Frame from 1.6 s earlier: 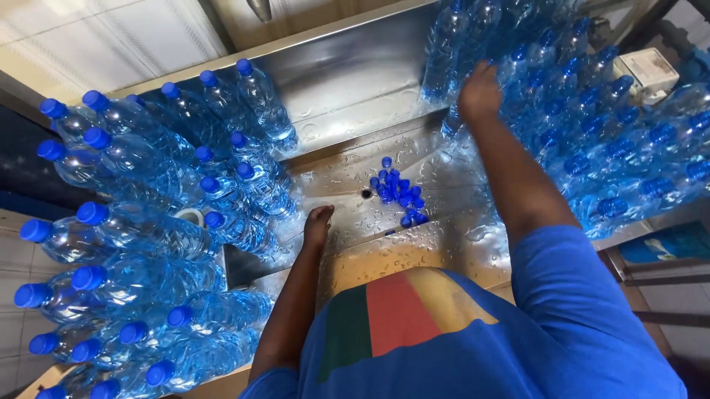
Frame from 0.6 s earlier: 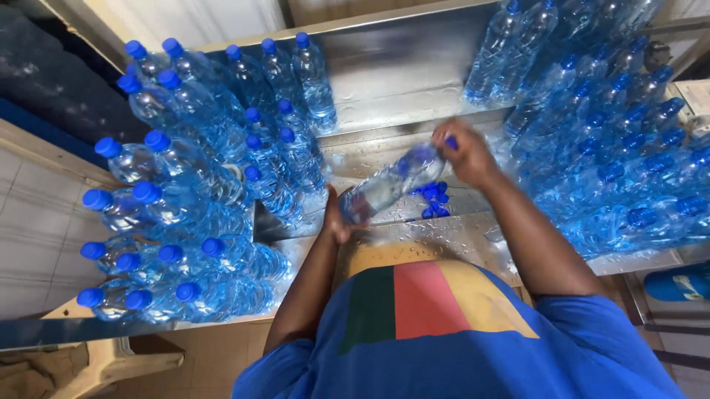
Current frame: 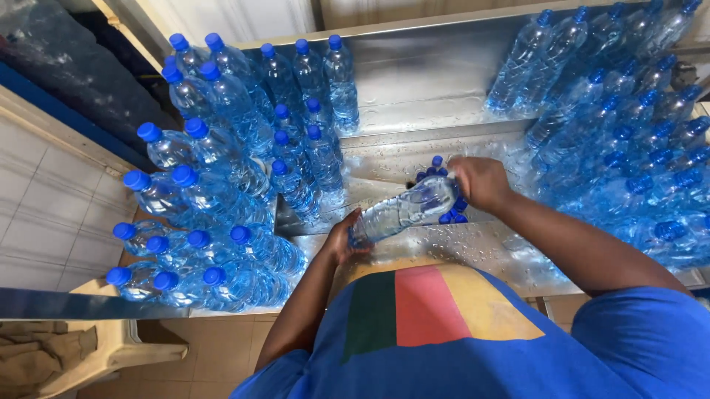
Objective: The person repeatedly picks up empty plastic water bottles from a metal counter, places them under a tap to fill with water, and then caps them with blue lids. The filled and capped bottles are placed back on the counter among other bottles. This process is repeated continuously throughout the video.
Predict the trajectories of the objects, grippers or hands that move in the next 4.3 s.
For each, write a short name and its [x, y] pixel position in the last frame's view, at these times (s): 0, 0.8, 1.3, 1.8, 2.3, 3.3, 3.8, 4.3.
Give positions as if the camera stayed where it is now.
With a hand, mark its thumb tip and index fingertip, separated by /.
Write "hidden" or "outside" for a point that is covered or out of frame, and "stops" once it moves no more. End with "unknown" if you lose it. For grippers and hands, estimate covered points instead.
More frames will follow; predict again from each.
clear blue plastic bottle: [405, 211] [370, 196] [324, 194] [312, 186] stops
clear blue plastic bottle: hidden hidden hidden hidden [568, 264] [534, 246] [530, 246] [441, 214]
blue bottle cap: [457, 184] [421, 165] [314, 165] [300, 160] stops
left hand: [358, 206]/[363, 217] [352, 230]/[323, 205] [361, 214]/[344, 196] [367, 209]/[356, 199] [401, 215]/[400, 206] [412, 218]/[413, 209] [484, 244]/[488, 214] [477, 241]/[457, 195]
right hand: [454, 169]/[456, 168] [417, 151]/[419, 171] [309, 173]/[314, 164] [422, 210]/[421, 200] [429, 213]/[432, 208] [557, 210]/[565, 203] [551, 222]/[552, 226] [456, 171]/[458, 172]

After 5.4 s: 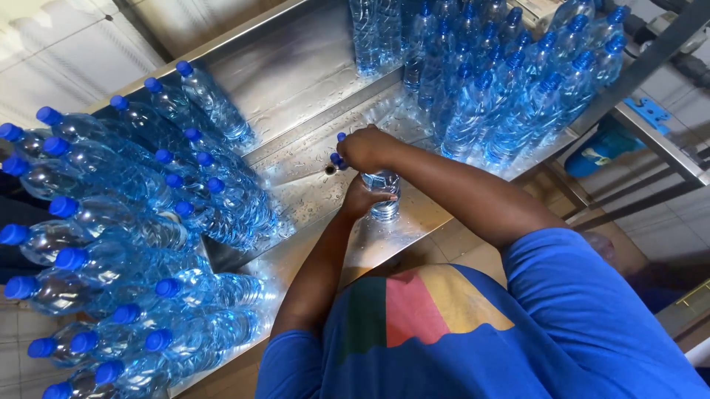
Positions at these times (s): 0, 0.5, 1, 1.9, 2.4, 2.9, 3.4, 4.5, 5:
clear blue plastic bottle: [380, 191] [379, 183] [375, 190] [393, 36] outside outside [399, 114] [341, 200] [337, 200]
left hand: [394, 198]/[381, 171] [399, 198]/[369, 159] [403, 188]/[372, 167] [437, 34]/[390, 14] outside outside [425, 107]/[383, 94] [368, 198]/[343, 178] [362, 205]/[336, 180]

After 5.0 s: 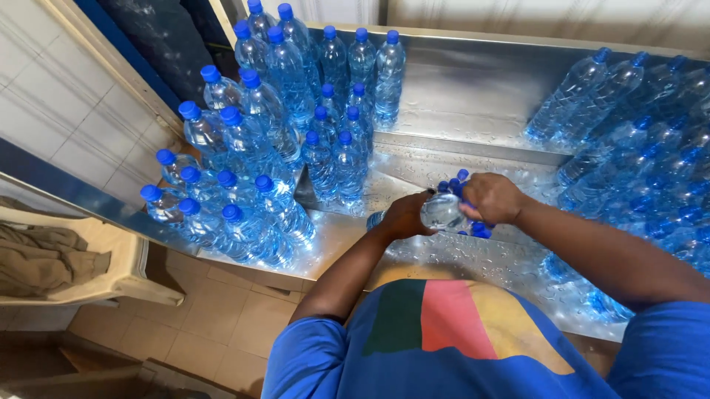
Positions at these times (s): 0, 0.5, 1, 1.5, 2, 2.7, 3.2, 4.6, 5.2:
clear blue plastic bottle: [422, 215] [370, 200] [337, 187] [331, 182] stops
clear blue plastic bottle: hidden hidden hidden hidden [605, 241] [478, 236] [414, 234] [319, 204] [319, 204]
blue bottle cap: hidden [408, 193] [331, 161] [323, 155] stops
blue bottle cap: hidden hidden hidden [456, 203] [641, 202] hidden hidden [308, 176] [308, 176]
left hand: [440, 236]/[435, 199] [379, 211]/[371, 187] [361, 178]/[315, 170] [359, 179]/[303, 178] [446, 186]/[431, 168] [423, 222]/[412, 215] [361, 227]/[357, 230] [357, 242]/[359, 230] [393, 232]/[390, 229]
right hand: [460, 210]/[471, 200] [414, 196]/[422, 218] [462, 193]/[460, 192] [450, 204]/[454, 202] [619, 219]/[629, 216] [535, 222]/[524, 215] [466, 212]/[468, 209] [341, 150]/[345, 148] [441, 201]/[443, 193]

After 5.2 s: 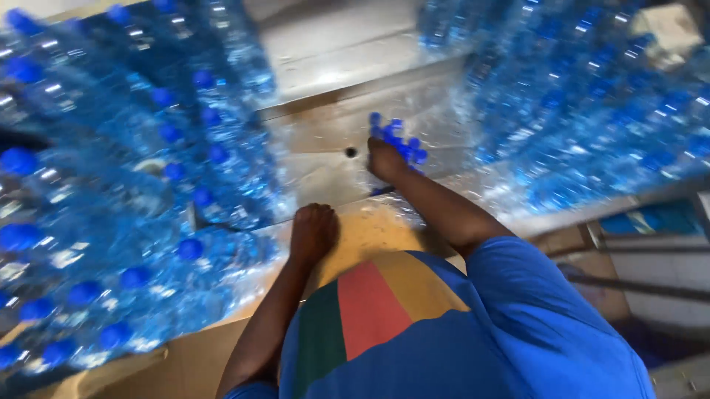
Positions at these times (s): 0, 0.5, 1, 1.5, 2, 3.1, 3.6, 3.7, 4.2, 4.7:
clear blue plastic bottle: hidden [636, 195] [620, 209] [446, 215] [380, 247] [241, 337] [233, 304] stops
blue bottle cap: hidden hidden hidden hidden [455, 212] [217, 373] [190, 312] [185, 317] stops
left hand: [334, 221]/[331, 217] [411, 199]/[410, 190] [430, 191]/[427, 185] [341, 203]/[358, 196] [319, 245]/[316, 234] [280, 308]/[236, 311] [279, 278]/[236, 295] [281, 281]/[233, 304] [309, 279]/[286, 280] [349, 217]/[339, 210]
right hand: [369, 158]/[367, 148] [643, 144]/[652, 143] [574, 184]/[580, 177] [482, 141]/[465, 140] [413, 168]/[422, 148] [260, 255]/[298, 255] [320, 294]/[300, 285] [341, 281]/[321, 265] [378, 183]/[375, 184] [465, 132]/[465, 124]

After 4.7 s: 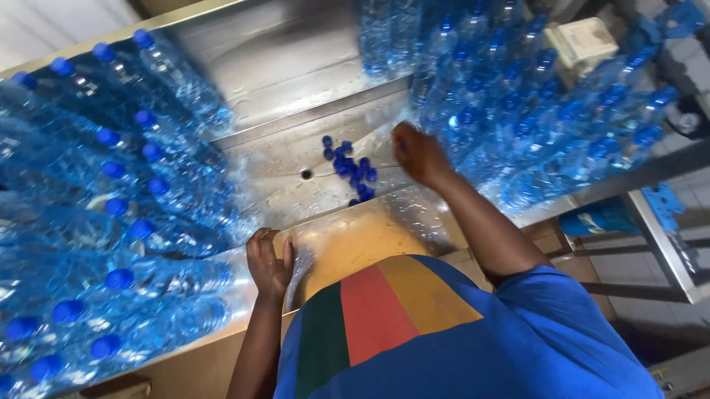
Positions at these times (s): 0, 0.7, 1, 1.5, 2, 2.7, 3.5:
clear blue plastic bottle: hidden [464, 208] [392, 214] [362, 224] [341, 204] [333, 171] [328, 126]
blue bottle cap: [402, 144] hidden hidden hidden hidden [396, 132] [381, 77]
left hand: [290, 237]/[278, 231] [353, 213]/[352, 214] [319, 208]/[351, 204] [307, 242]/[321, 236] [295, 217]/[296, 213] [316, 210]/[292, 195] [311, 171]/[291, 139]
right hand: [396, 151]/[395, 143] [466, 183]/[463, 175] [451, 169]/[434, 161] [394, 150]/[399, 153] [390, 147]/[383, 143] [389, 123]/[389, 140] [358, 80]/[376, 96]

